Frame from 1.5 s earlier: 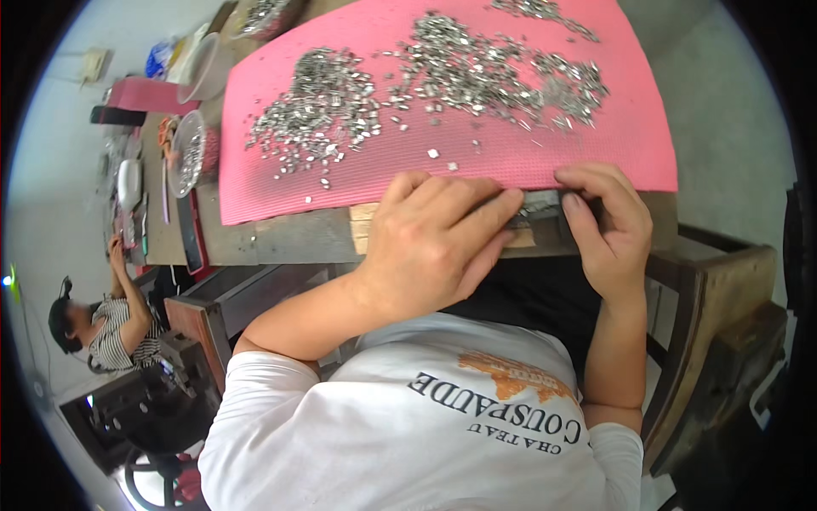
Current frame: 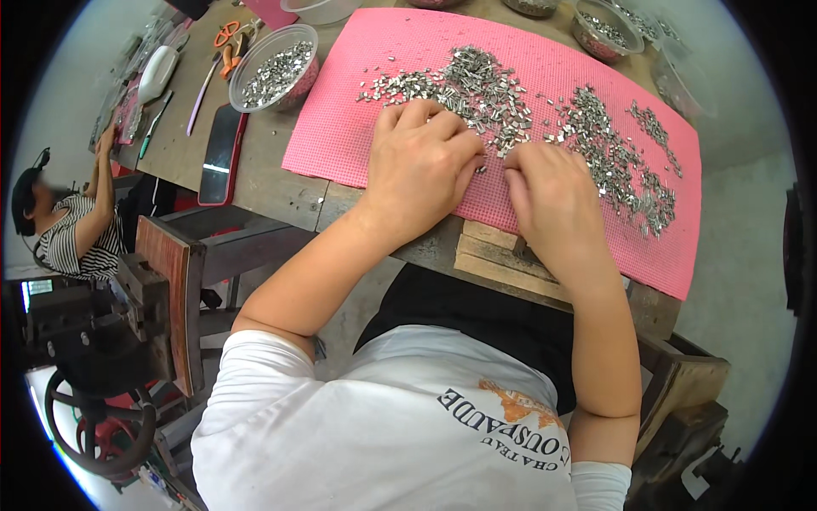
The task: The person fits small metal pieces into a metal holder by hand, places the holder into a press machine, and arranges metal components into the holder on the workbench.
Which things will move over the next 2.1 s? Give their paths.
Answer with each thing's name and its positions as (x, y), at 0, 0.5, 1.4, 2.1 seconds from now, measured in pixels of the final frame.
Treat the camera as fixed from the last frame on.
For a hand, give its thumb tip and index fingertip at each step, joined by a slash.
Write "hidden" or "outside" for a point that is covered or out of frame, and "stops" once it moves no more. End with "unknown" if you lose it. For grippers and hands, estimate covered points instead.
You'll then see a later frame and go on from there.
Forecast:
dark rectangular metal holder: hidden (557, 256) (551, 255) (571, 268)
small silver metal piece: (481, 169) (471, 161) hidden (554, 254)
left hand: (474, 158)/(478, 149) (466, 147)/(466, 139) (460, 178)/(468, 172) (536, 253)/(545, 246)
right hand: (514, 176)/(515, 164) (588, 259)/(589, 250) (573, 268)/(575, 260) (586, 269)/(594, 240)

